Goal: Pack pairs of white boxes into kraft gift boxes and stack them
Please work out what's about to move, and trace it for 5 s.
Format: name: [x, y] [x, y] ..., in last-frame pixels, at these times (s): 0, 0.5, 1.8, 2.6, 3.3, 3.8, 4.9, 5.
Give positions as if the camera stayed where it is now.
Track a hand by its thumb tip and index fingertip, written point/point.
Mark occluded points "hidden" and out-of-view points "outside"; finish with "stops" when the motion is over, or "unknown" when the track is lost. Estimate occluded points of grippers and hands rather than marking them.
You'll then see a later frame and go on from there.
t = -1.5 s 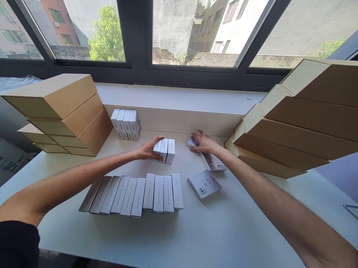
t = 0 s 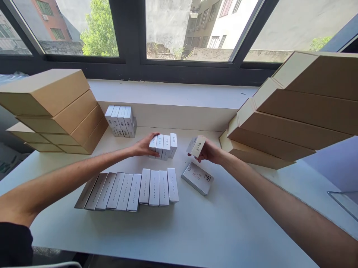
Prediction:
bunch of small white boxes: [160, 145] [160, 145] [161, 145] [161, 135] [138, 125] stops
small white box: [173, 145] [173, 145] [173, 145] [171, 136] [149, 126] stops
small white box: [196, 147] [197, 149] [179, 146] [176, 137] [153, 126] [150, 126] stops
small white box: [197, 178] [197, 178] [197, 178] [197, 178] [197, 178] [196, 174] [132, 114] [132, 114]
small white box: [110, 115] [110, 115] [110, 115] [110, 115] [110, 115] [102, 115] [107, 112] [107, 112]
left hand: [159, 156]/[161, 134] [159, 156]/[161, 134] [159, 156]/[161, 133] [156, 141]/[151, 133] [133, 136]/[133, 139] [102, 124]/[98, 120] [95, 129]/[94, 124] [83, 150]/[88, 144]
right hand: [195, 137]/[193, 146] [193, 138]/[188, 145] [174, 152]/[173, 134] [175, 137]/[179, 132] [158, 129]/[161, 124] [191, 177]/[192, 162] [155, 127]/[154, 128] [169, 151]/[167, 152]

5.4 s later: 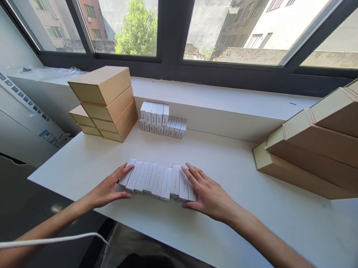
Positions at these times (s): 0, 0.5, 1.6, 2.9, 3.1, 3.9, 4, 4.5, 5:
bunch of three white boxes: [189, 186] [190, 182] [191, 117] [173, 116] stops
small white box: [175, 181] [175, 181] [175, 181] [175, 181] [181, 163] [184, 119] stops
bunch of three white boxes: [158, 181] [158, 181] [158, 181] [158, 181] [158, 181] [158, 181] [158, 181] [150, 175] [144, 160]
left hand: [130, 195]/[133, 166] [124, 143]/[132, 139] [134, 114]/[134, 111] [149, 121]/[146, 117] [150, 122]/[146, 117] [120, 134]/[126, 129] [114, 154]/[124, 141] [129, 191]/[134, 158] [132, 196]/[125, 160]
right hand: [186, 204]/[182, 167] [189, 199]/[184, 172] [182, 129]/[187, 113] [173, 199]/[166, 161] [183, 171]/[182, 141] [177, 181]/[180, 153] [166, 199]/[168, 162] [153, 189]/[148, 169] [143, 175]/[140, 150]

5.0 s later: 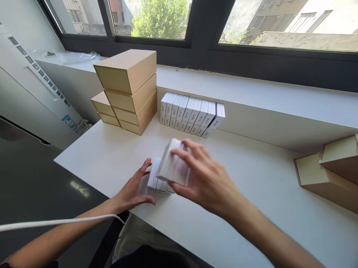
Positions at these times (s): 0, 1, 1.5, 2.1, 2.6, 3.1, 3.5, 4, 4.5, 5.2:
bunch of three white boxes: [175, 164] [235, 157] [241, 119] [241, 125] stops
bunch of three white boxes: [157, 180] [225, 176] [229, 136] [229, 144] stops
kraft gift box: hidden hidden outside outside hidden hidden [251, 231] [195, 222] [197, 216] [221, 221]
left hand: [154, 199]/[147, 158] [218, 169]/[214, 146] [177, 128]/[168, 119] [184, 141]/[182, 128] [185, 146]/[189, 137] [185, 145]/[189, 140] [183, 204]/[189, 187] [168, 213]/[163, 197] [166, 181]/[165, 169] [171, 189]/[186, 183]
right hand: [173, 181]/[171, 153] [225, 171]/[227, 158] [234, 129]/[232, 123] outside/[349, 232] unknown

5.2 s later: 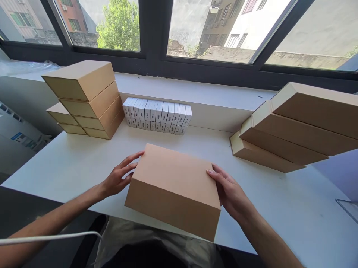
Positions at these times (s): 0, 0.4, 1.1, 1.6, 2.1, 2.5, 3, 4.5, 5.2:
kraft gift box: [175, 188] [204, 173] [171, 179] [175, 181] [175, 182] [171, 180] stops
small white box: [188, 115] [188, 115] [188, 115] [191, 114] [220, 112] [157, 189] [150, 190] [150, 192] hidden
small white box: hidden hidden hidden [183, 114] [183, 114] [183, 114] [183, 114] [190, 158] [152, 193]
left hand: [133, 173]/[144, 165] [142, 176]/[136, 152] [145, 146]/[146, 140] [158, 134]/[159, 133] [158, 134]/[159, 133] [156, 134]/[156, 133] [155, 133]/[156, 134] stops
right hand: [205, 170]/[202, 168] [222, 207]/[226, 196] [195, 151]/[188, 153] [190, 113]/[192, 111] [231, 113]/[231, 111] [177, 198]/[166, 194] [166, 188]/[158, 177] [202, 166]/[195, 149] [165, 203]/[154, 185]

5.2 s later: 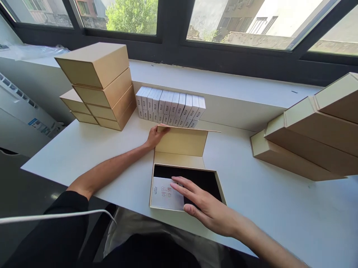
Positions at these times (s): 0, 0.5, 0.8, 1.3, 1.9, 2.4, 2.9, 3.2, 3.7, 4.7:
small white box: [200, 108] [200, 108] [200, 108] [201, 110] [204, 109] [212, 109] [220, 183] [222, 183] [201, 194] [204, 200]
right hand: [183, 206]/[170, 185] [193, 176]/[181, 164] [206, 105]/[209, 102] [203, 105]/[205, 101] [207, 105]/[203, 102] [216, 113]/[217, 105] [241, 183]/[229, 179] [245, 184]/[232, 173] [202, 190]/[185, 181] [215, 109]/[210, 116]

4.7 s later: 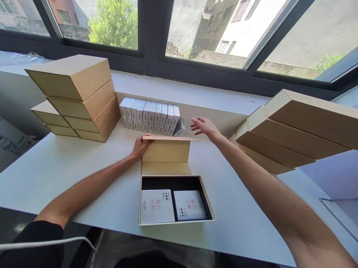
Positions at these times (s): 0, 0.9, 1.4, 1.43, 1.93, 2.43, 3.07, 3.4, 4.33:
kraft gift box: [172, 186] [171, 186] [168, 184] [168, 184] [169, 184] [180, 204] [94, 187] outside hidden
small white box: [180, 127] [202, 191] [184, 206] [183, 206] [182, 209] hidden hidden hidden hidden
left hand: [156, 140]/[154, 139] [154, 139]/[152, 140] [154, 139]/[152, 139] [154, 139]/[152, 139] [154, 139]/[151, 140] [152, 237]/[157, 221] [67, 223]/[72, 184] outside [90, 154]/[96, 152]
right hand: [193, 118]/[190, 123] [197, 182]/[197, 181] [174, 194]/[174, 193] [174, 195]/[173, 192] [174, 195]/[170, 197] [255, 186]/[246, 182] [215, 174]/[212, 171] unknown

